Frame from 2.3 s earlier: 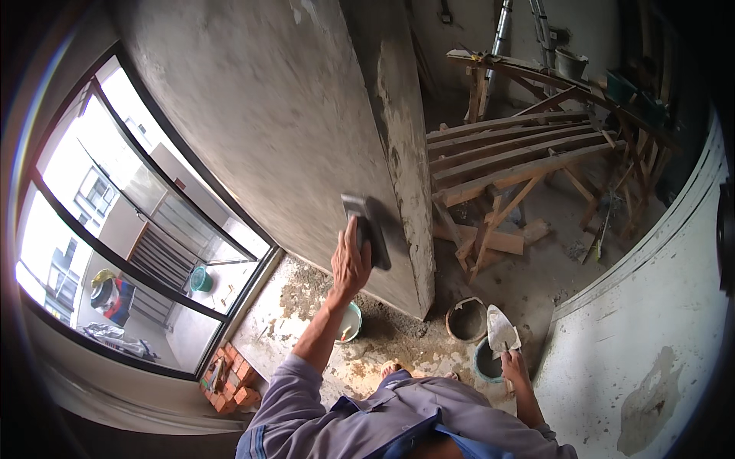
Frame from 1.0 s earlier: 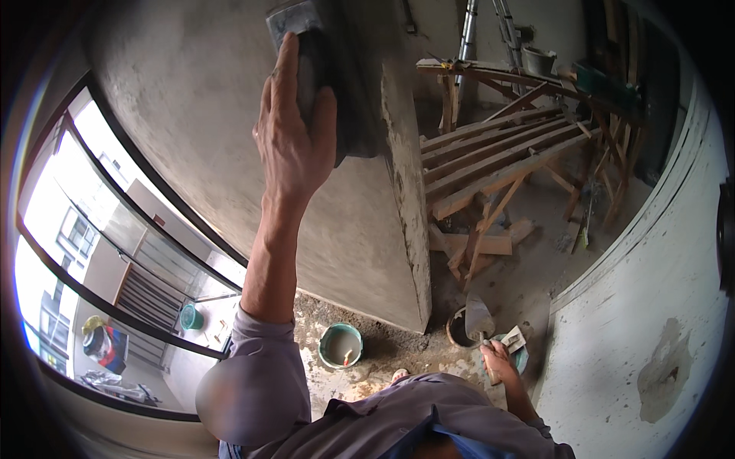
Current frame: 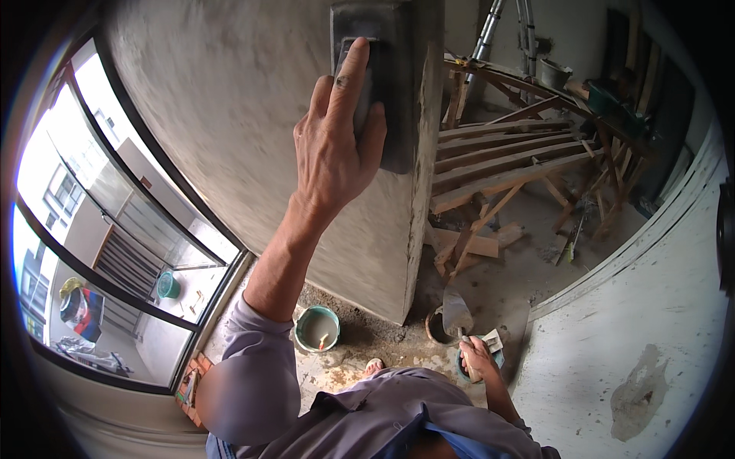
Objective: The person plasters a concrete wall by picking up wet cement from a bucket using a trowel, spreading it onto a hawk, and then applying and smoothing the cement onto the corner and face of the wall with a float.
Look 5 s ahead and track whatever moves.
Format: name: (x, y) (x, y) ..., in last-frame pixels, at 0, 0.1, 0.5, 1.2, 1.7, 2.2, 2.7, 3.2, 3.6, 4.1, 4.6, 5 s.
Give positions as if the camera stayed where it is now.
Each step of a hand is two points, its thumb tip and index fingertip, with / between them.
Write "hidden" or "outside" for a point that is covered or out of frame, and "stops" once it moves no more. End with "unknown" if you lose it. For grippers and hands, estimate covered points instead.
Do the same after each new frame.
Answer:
dark rectangular plastering float: (377, 87) (378, 87) (387, 91) (392, 81) (385, 84) (390, 84) (379, 81) (377, 86) (359, 202) (378, 125) (374, 116) (358, 300)
pointed trowel with wooden handle: (457, 318) (458, 318) (468, 312) (444, 146) (452, 162) (436, 145) (421, 215) (416, 213) (475, 317) (494, 341) (488, 323) (478, 369)
left hand: (371, 105)/(362, 39) (373, 105)/(364, 39) (373, 112)/(352, 44) (386, 112)/(371, 44) (379, 110)/(368, 43) (379, 109)/(372, 44) (375, 106)/(367, 40) (374, 104)/(363, 39) (356, 220)/(347, 183) (380, 143)/(364, 85) (358, 123)/(334, 60) (354, 314)/(347, 293)
right hand: (460, 343)/(462, 347) (462, 343)/(463, 347) (474, 331)/(470, 337) (499, 190)/(452, 176) (500, 211)/(459, 193) (491, 192)/(448, 178) (439, 269)/(425, 259) (439, 258)/(418, 252) (482, 322)/(473, 321) (494, 340)/(487, 348) (492, 338)/(487, 344) (476, 373)/(473, 379)

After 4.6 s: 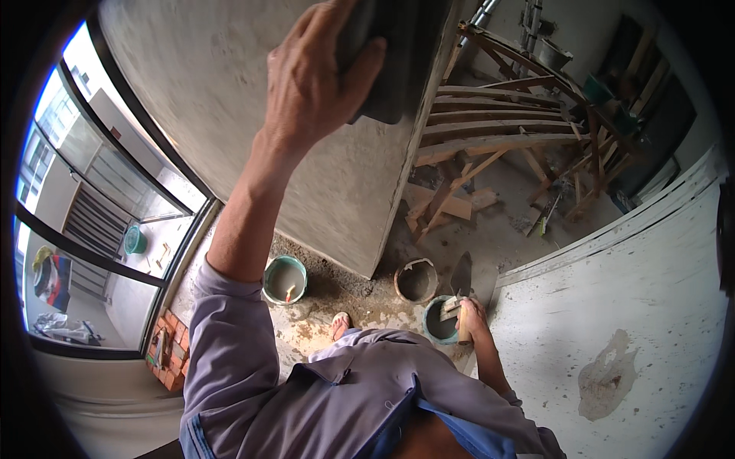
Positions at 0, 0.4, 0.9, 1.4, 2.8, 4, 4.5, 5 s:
dark rectangular plastering float: (388, 40) (330, 250) (399, 92) (285, 336) (361, 401) (351, 408) (350, 364) (295, 339)
pointed trowel with wooden handle: (462, 283) (449, 330) (449, 316) (455, 328) (419, 286) (423, 302) (444, 293) (437, 251)
left hand: (368, 46)/outside (325, 264)/(319, 242) (382, 117)/(374, 64) (279, 340)/(280, 337) (358, 407)/(363, 403) (349, 411)/(357, 409) (343, 367)/(340, 357) (294, 346)/(290, 338)
right hand: (465, 299)/(460, 305) (447, 334)/(444, 340) (449, 324)/(447, 330) (451, 356)/(460, 347) (438, 289)/(436, 282) (423, 323)/(425, 316) (441, 333)/(444, 321) (443, 300)/(443, 291)

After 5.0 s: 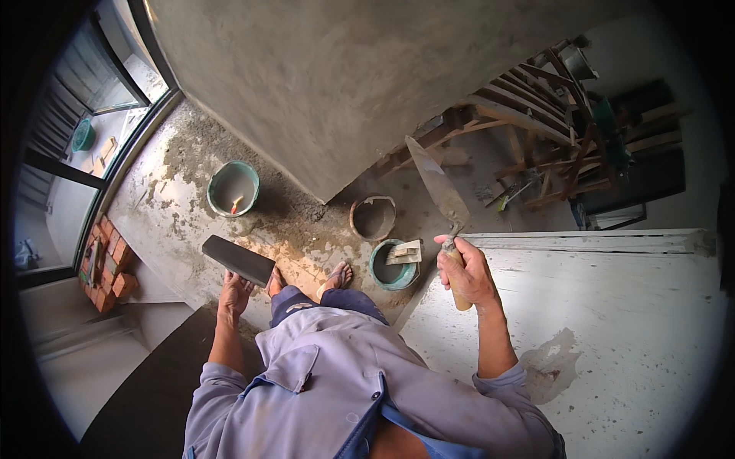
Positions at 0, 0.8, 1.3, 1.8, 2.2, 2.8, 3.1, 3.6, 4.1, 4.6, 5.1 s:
dark rectangular plastering float: (239, 260) (265, 227) (363, 119) (277, 164) (278, 174) (267, 169) (274, 175) (277, 168) (278, 166) (295, 161) (293, 161)
pointed trowel with wooden handle: (443, 197) (443, 178) (461, 200) (394, 184) (435, 167) (433, 176) (476, 156) (438, 174) (449, 168) (526, 132) (569, 133)
left hand: (238, 269)/(234, 259) (259, 238)/(257, 222) (354, 147)/(336, 107) (269, 172)/(259, 150) (267, 181)/(261, 164) (256, 175)/(249, 160) (261, 181)/(255, 167) (267, 173)/(262, 158) (270, 173)/(264, 157) (284, 170)/(280, 148) (283, 170)/(280, 150)
right hand: (440, 254)/(436, 243) (447, 235)/(447, 226) (472, 252)/(446, 253) (410, 217)/(379, 228) (454, 208)/(416, 216) (431, 219)/(446, 216) (468, 208)/(487, 203) (440, 216)/(455, 214) (454, 213)/(469, 211) (523, 192)/(540, 192) (559, 187)/(573, 188)

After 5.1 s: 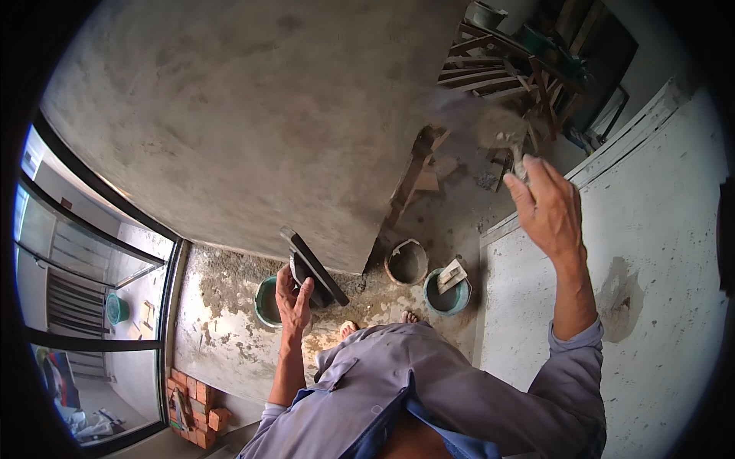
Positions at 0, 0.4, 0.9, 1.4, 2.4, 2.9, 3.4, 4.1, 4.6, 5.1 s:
dark rectangular plastering float: (314, 267) (318, 223) (282, 255) (294, 240) (332, 268) (324, 260) (394, 80) (371, 138) (417, 56) (362, 175)
pointed trowel with wooden handle: (494, 126) (482, 166) (348, 243) (406, 263) (497, 117) (518, 91) (506, 156) (462, 247) (451, 242) (453, 267)
left hand: (310, 279)/(299, 264) (309, 247)/(293, 214) (294, 277)/(287, 248) (315, 275)/(303, 254) (328, 284)/(313, 256) (307, 271)/(302, 240) (361, 122)/(346, 42) (370, 164)/(366, 124) (399, 90)/(418, 28) (357, 198)/(360, 161)
right hand: (511, 178)/(525, 167) (510, 226)/(482, 230) (412, 255)/(413, 270) (459, 267)/(461, 261) (520, 193)/(524, 174) (549, 181)/(552, 158) (521, 215)/(507, 208) (473, 275)/(471, 283) (462, 277)/(463, 279) (461, 291)/(463, 300)

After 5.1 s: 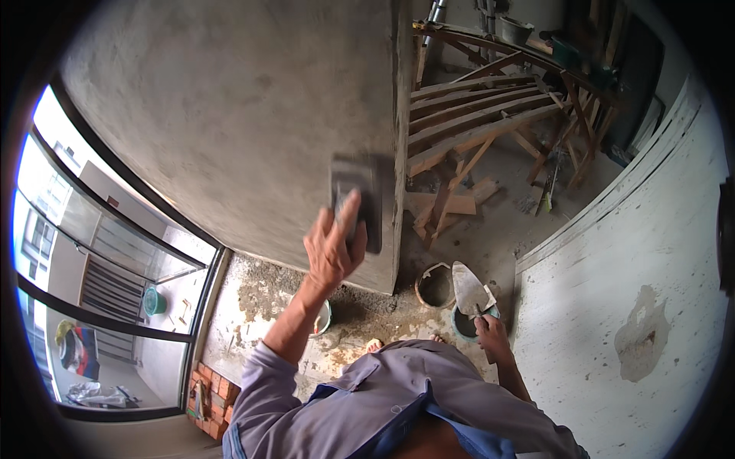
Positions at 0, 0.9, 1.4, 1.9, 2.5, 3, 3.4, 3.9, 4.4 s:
dark rectangular plastering float: (358, 203) (375, 116) (354, 245) (378, 249) (346, 270) (331, 271) (310, 255) (344, 247) (337, 234)
pointed trowel with wooden handle: (471, 294) (457, 289) (468, 315) (475, 318) (440, 231) (381, 238) (405, 249) (441, 254) (413, 283)
left hand: (357, 224)/(353, 191) (372, 148)/(364, 92) (356, 259)/(345, 238) (377, 262)/(374, 244) (346, 283)/(328, 260) (307, 280)/(320, 254) (310, 274)/(314, 246) (333, 265)/(339, 240) (327, 259)/(321, 226)
right hand: (477, 319)/(478, 328) (466, 314)/(470, 319) (475, 337)/(478, 345) (484, 341)/(488, 346) (457, 285)/(450, 279) (437, 303)/(422, 288) (444, 305)/(448, 289) (491, 278)/(489, 269) (469, 295)/(463, 286)

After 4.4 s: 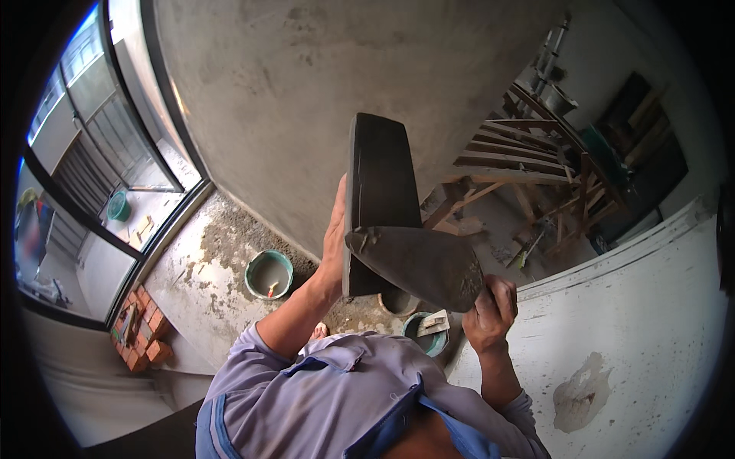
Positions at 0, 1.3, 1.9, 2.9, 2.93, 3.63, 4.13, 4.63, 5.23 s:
dark rectangular plastering float: (382, 195) (337, 222) (537, 43) (450, 105) (430, 133) (434, 140) (523, 36) (421, 157) (522, 83)
pointed trowel with wooden handle: (427, 266) (555, 148) (537, 214) (454, 275) (452, 276) (442, 290) (440, 271) (467, 265) (450, 301)
left hand: (367, 213)/(366, 183) (318, 212)/(322, 187) (518, 34)/outside (436, 123)/(456, 85) (419, 149)/(436, 113) (420, 157)/(439, 121) (512, 30)/outside (414, 167)/(434, 125) (543, 66)/(548, 79)
right hand: (471, 293)/(473, 281) (569, 226)/(583, 204) (531, 266)/(524, 262) (451, 307)/(444, 313) (449, 308)/(443, 314) (440, 314)/(434, 321) (444, 298)/(436, 304) (477, 294)/(460, 290) (457, 307)/(448, 309)

